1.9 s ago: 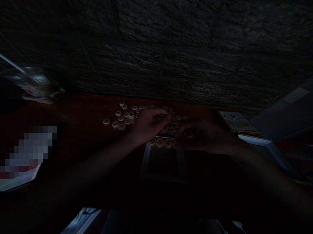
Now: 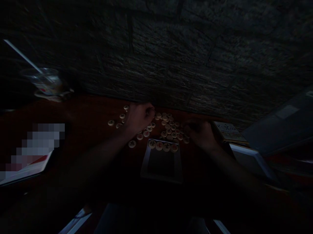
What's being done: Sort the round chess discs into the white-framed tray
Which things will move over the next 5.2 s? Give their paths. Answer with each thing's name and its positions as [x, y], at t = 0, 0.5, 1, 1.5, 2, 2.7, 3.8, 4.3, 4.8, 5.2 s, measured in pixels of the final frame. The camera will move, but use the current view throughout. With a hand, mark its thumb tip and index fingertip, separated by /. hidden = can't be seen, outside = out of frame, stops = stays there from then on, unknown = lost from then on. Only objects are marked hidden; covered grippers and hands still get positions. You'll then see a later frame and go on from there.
left hand: [153, 110]/[155, 111] [152, 94]/[155, 96] [165, 94]/[167, 98] [154, 115]/[154, 118] [147, 117]/[149, 118] [145, 116]/[148, 118] [143, 116]/[144, 116] [144, 124]/[147, 123] [136, 108]/[140, 108] [140, 120]/[144, 119]
right hand: [186, 126]/[182, 125] [184, 126]/[179, 126] [189, 121]/[182, 121] [181, 128]/[176, 125] [182, 127]/[176, 126] [179, 129]/[174, 128] stops

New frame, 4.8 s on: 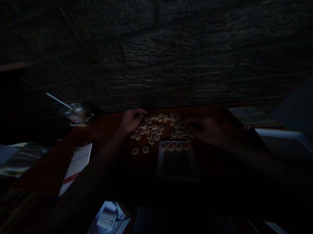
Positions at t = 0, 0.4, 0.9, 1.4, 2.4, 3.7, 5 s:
round wooden chess disc with black character: hidden hidden [150, 123] [176, 122] [178, 127] [180, 126] [181, 126]
left hand: [143, 115]/[147, 114] [150, 126]/[153, 124] [153, 124]/[154, 124] [179, 123]/[178, 118] [181, 127]/[180, 124] [181, 127]/[182, 121] [185, 132]/[182, 123]
right hand: [188, 126]/[182, 126] [188, 127]/[182, 126] [188, 127]/[182, 126] [184, 125]/[177, 122] [179, 128]/[176, 126] [178, 133]/[179, 126] [178, 128]/[178, 126]

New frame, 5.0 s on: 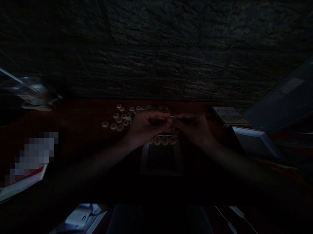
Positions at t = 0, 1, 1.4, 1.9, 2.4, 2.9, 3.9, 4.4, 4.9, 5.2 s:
left hand: [173, 126]/[172, 116] [169, 116]/[169, 113] [171, 118]/[170, 113] [171, 118]/[171, 114] [172, 120]/[171, 116] [169, 118]/[169, 114] [171, 120]/[171, 116] [173, 127]/[175, 117] [173, 123]/[174, 117] [170, 121]/[173, 115]

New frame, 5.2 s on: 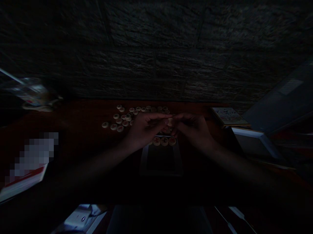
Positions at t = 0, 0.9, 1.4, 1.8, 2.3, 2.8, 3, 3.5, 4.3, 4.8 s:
round wooden chess disc with black character: [170, 121] [172, 122] [169, 122] [170, 122] [169, 119] [171, 120] [169, 120] [155, 147] hidden hidden
left hand: [169, 121]/[173, 116] [174, 130]/[176, 119] [171, 121]/[173, 116] [170, 120]/[173, 116] [171, 118]/[169, 117] [171, 119]/[171, 116] [171, 120]/[171, 117] [157, 110]/[159, 114] [157, 121]/[160, 126] [157, 121]/[159, 127]
right hand: [169, 122]/[169, 123] [169, 124]/[170, 125] [170, 120]/[168, 123] [169, 124]/[169, 122] [168, 126]/[168, 118] [170, 126]/[168, 119] [171, 127]/[169, 120] [158, 150]/[155, 146] [156, 154]/[151, 155] [156, 153]/[150, 155]

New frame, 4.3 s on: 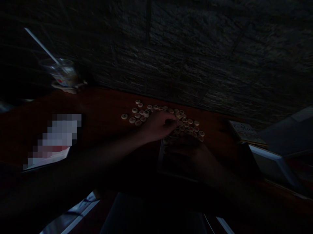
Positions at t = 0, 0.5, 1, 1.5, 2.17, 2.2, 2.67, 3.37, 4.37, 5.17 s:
round wooden chess disc with dark character: hidden hidden hidden hidden hidden hidden hidden [183, 117] [193, 126] [195, 126]
left hand: [177, 123]/[178, 128] [177, 123]/[177, 129] [178, 124]/[177, 130] [156, 93]/[160, 99] [148, 99]/[151, 100] [148, 100]/[152, 100] unknown
right hand: [171, 155]/[167, 155] [171, 154]/[165, 155] [171, 153]/[165, 154] [191, 131]/[187, 132] [204, 121]/[199, 121] [204, 121]/[198, 121] [202, 121]/[196, 121] [197, 124]/[191, 125] [196, 127]/[191, 126] [193, 127]/[190, 130]

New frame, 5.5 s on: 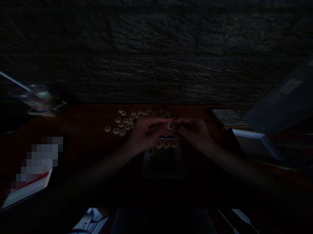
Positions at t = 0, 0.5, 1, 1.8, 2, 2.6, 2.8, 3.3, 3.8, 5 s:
left hand: [171, 126]/[175, 121] [173, 127]/[174, 120] [173, 128]/[176, 121] [172, 126]/[175, 118] [172, 124]/[174, 117] [171, 124]/[173, 119] [173, 127]/[175, 120] [173, 123]/[175, 121] [175, 133]/[178, 121] [173, 129]/[175, 117]

